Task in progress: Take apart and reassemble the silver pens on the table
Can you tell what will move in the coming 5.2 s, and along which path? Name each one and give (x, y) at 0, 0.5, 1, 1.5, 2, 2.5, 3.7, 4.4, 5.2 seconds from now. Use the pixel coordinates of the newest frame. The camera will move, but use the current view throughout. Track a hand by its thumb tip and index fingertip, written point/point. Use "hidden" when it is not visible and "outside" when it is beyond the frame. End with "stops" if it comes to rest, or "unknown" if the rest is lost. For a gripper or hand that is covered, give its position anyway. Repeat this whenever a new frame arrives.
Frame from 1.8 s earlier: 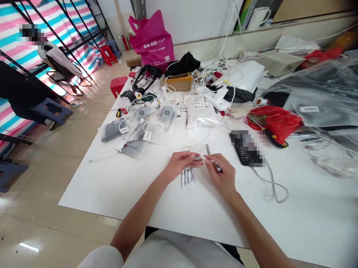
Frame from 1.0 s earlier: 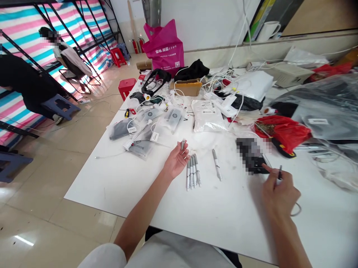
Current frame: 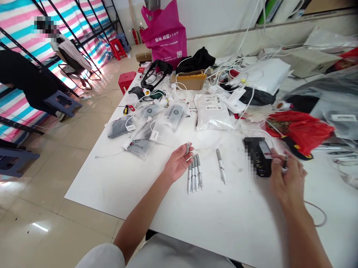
grey pen grip section with refill: (188, 148) (189, 149) (188, 147) (183, 145) (182, 144) (192, 147) (199, 165) (190, 150) (186, 144)
silver-white pen barrel: (285, 163) (284, 170) (283, 169) hidden hidden hidden (211, 168) (210, 165) (218, 164)
left hand: (186, 146)/(190, 144) (186, 147)/(190, 145) (188, 150)/(189, 142) (183, 146)/(185, 142) (180, 144)/(183, 142) (192, 152)/(195, 148) (209, 171)/(206, 166) (197, 154)/(196, 151) (191, 148)/(195, 149)

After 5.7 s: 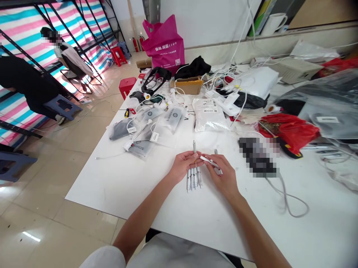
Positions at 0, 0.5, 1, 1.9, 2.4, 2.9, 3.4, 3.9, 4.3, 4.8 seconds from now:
grey pen grip section with refill: (195, 147) (202, 152) (199, 149) (200, 150) (202, 153) (191, 150) (193, 151) (194, 151) (193, 151) (188, 145)
silver-white pen barrel: (211, 162) (215, 161) (227, 159) (212, 161) (214, 166) (208, 164) (211, 164) (212, 164) (211, 163) (214, 166)
left hand: (198, 155)/(202, 155) (204, 161)/(206, 160) (201, 158)/(202, 156) (202, 159)/(204, 157) (204, 160)/(206, 159) (199, 154)/(201, 155) (201, 155)/(203, 156) (202, 156)/(205, 157) (201, 156)/(205, 157) (196, 152)/(198, 152)
right hand: (209, 163)/(206, 156) (210, 166)/(222, 156) (231, 157)/(236, 149) (212, 163)/(207, 158) (208, 164)/(205, 161) (201, 167)/(197, 164) (203, 166)/(199, 163) (204, 166)/(201, 162) (203, 166)/(200, 161) (208, 163)/(205, 160)

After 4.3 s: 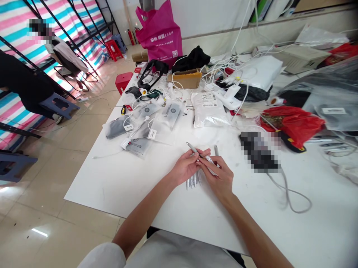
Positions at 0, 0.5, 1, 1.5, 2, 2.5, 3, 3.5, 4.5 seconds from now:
grey pen grip section with refill: (192, 148) (186, 142) (202, 150) (196, 145) (190, 148) (192, 148) (191, 148) (193, 149) (186, 148)
left hand: (200, 153)/(204, 154) (194, 149)/(197, 148) (203, 157)/(203, 156) (200, 154)/(201, 151) (199, 153)/(201, 152) (200, 153)/(203, 153) (199, 153)/(202, 153) (200, 154)/(204, 154) (194, 150)/(196, 149)
right hand: (202, 163)/(199, 158) (207, 160)/(205, 157) (208, 160)/(204, 157) (208, 160)/(205, 154) (203, 165)/(197, 158) (204, 164)/(198, 159) (203, 164)/(198, 160) (203, 163)/(198, 160) (210, 157)/(210, 154)

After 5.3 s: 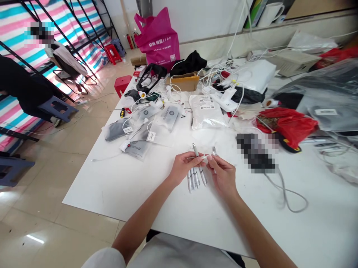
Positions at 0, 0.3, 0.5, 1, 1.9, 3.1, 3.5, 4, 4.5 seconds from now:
grey pen grip section with refill: (196, 150) (199, 154) (196, 151) (187, 146) (194, 152) (197, 152) (193, 149) (184, 139) (191, 137)
silver-white pen barrel: (207, 158) (208, 160) (206, 157) (214, 156) (203, 159) (207, 165) (206, 162) (218, 156) (227, 157)
left hand: (201, 157)/(202, 155) (205, 163)/(205, 159) (202, 159)/(204, 157) (194, 152)/(196, 152) (202, 159)/(203, 158) (203, 159)/(207, 157) (199, 155)/(202, 156) (189, 140)/(186, 148) (201, 141)/(196, 141)
right hand: (209, 157)/(207, 156) (205, 160)/(202, 156) (209, 158)/(201, 154) (212, 156)/(205, 153) (203, 160)/(200, 158) (204, 159)/(202, 160) (205, 158)/(201, 158) (213, 155)/(211, 151) (219, 152)/(214, 150)

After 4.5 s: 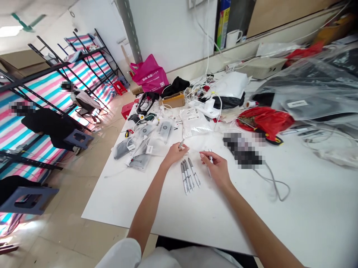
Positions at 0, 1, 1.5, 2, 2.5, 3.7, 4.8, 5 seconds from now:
grey pen grip section with refill: (181, 145) (179, 160) (182, 162) (177, 158) (180, 162) (168, 157) (172, 157) (172, 158)
silver-white pen barrel: (210, 158) (193, 162) (193, 165) (195, 165) (194, 167) (187, 172) (196, 164) (196, 164)
silver pen with grey grip: (199, 156) (199, 156) (199, 156) (199, 156) (198, 161) (193, 163) (192, 166) (192, 166)
silver pen with grey grip: (194, 171) (194, 171) (194, 171) (194, 171) (194, 171) (183, 166) (180, 171) (180, 171)
left hand: (190, 148)/(187, 148) (186, 161)/(186, 162) (187, 164)/(190, 164) (181, 158)/(189, 161) (185, 164)/(188, 167) (169, 154)/(172, 154) (177, 156)/(187, 161) (178, 156)/(187, 161)
right hand: (201, 154)/(200, 154) (191, 163)/(192, 162) (189, 167)/(187, 162) (190, 165)/(190, 163) (191, 167)/(189, 166) (182, 171)/(184, 175) (192, 164)/(192, 164) (194, 164)/(192, 163)

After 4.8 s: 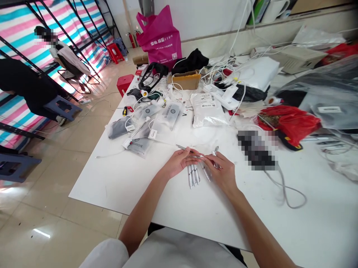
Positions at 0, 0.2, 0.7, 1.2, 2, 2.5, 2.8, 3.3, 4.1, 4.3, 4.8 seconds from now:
silver-white pen barrel: (208, 159) (209, 158) (210, 156) (224, 148) (203, 158) hidden hidden hidden hidden hidden hidden
left hand: (190, 147)/(199, 153) (190, 148)/(198, 153) (189, 146)/(195, 152) (183, 143)/(188, 146) stops
right hand: (205, 158)/(202, 157) (206, 158)/(203, 156) (210, 157)/(205, 151) (221, 150)/(219, 147) (205, 162)/(208, 159) (230, 153)/(225, 148) (236, 149)/(236, 146) (221, 152)/(221, 149) (226, 150)/(226, 145) stops

